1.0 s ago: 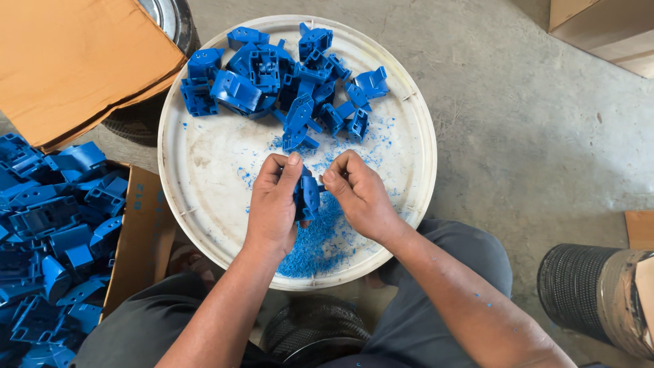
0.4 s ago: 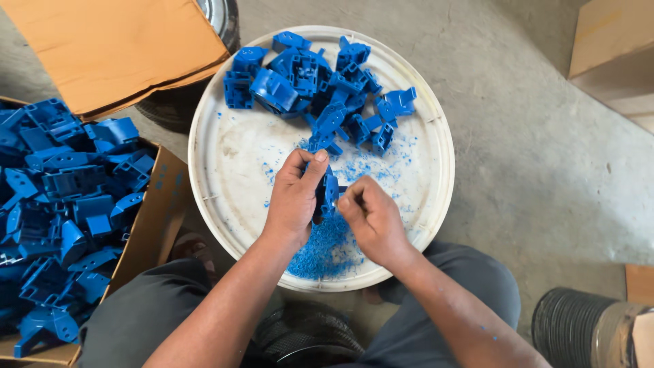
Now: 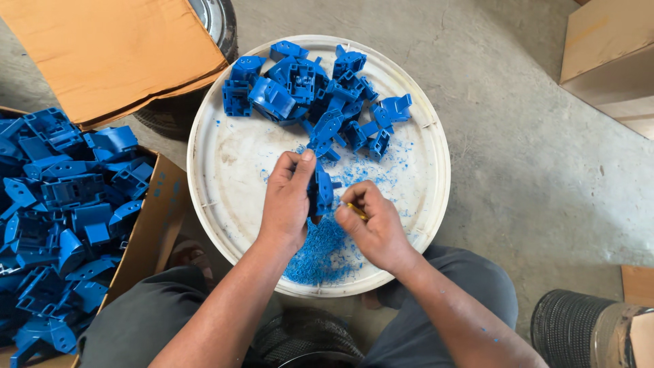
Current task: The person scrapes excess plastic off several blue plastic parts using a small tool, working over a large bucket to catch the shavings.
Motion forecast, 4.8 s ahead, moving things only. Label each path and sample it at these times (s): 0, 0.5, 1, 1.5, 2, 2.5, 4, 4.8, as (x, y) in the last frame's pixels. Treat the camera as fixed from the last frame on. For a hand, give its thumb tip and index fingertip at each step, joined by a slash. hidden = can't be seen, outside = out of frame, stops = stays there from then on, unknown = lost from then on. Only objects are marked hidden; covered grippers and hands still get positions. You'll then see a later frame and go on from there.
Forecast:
blue plastic part: (321, 192) (320, 197) (321, 198) (324, 202) (325, 203) (319, 197) (329, 214) (328, 212)
small yellow-handled scraping tool: (357, 211) (352, 202) (348, 213) (346, 215) (346, 219) (347, 223) (347, 206) (342, 220)
left hand: (306, 155)/(306, 172) (309, 167)/(302, 176) (294, 154)/(310, 176) (297, 155)/(312, 178) (298, 156)/(313, 176) (286, 156)/(309, 170) (326, 177)/(320, 182) (325, 175)/(317, 180)
right hand: (338, 212)/(346, 204) (321, 225)/(342, 202) (317, 229)/(344, 213) (320, 230)/(348, 219) (321, 230)/(347, 222) (319, 231)/(343, 230) (316, 251)/(346, 216) (312, 237)/(346, 229)

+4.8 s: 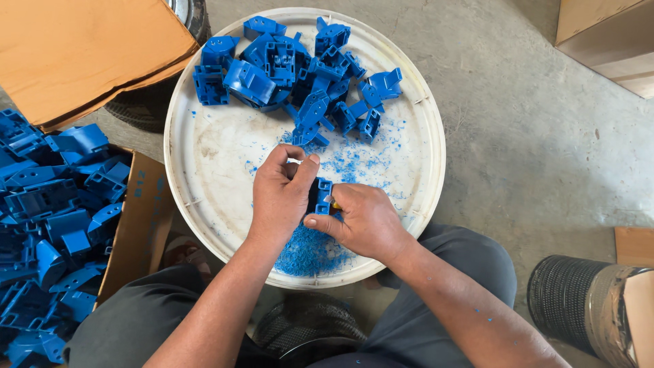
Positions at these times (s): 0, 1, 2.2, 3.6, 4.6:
blue plastic part: (322, 197) (320, 192) (321, 193) (319, 180) (320, 179)
small yellow-handled scraping tool: (337, 205) (336, 210) (348, 185) (344, 182) (338, 194)
left hand: (316, 158)/(308, 164) (310, 153)/(304, 158) (304, 157)/(317, 179) (298, 153)/(303, 182) (301, 153)/(304, 182)
right hand: (307, 225)/(342, 214) (307, 219)/(345, 218) (315, 212)/(343, 191) (315, 200)/(339, 185) (313, 199)/(339, 201)

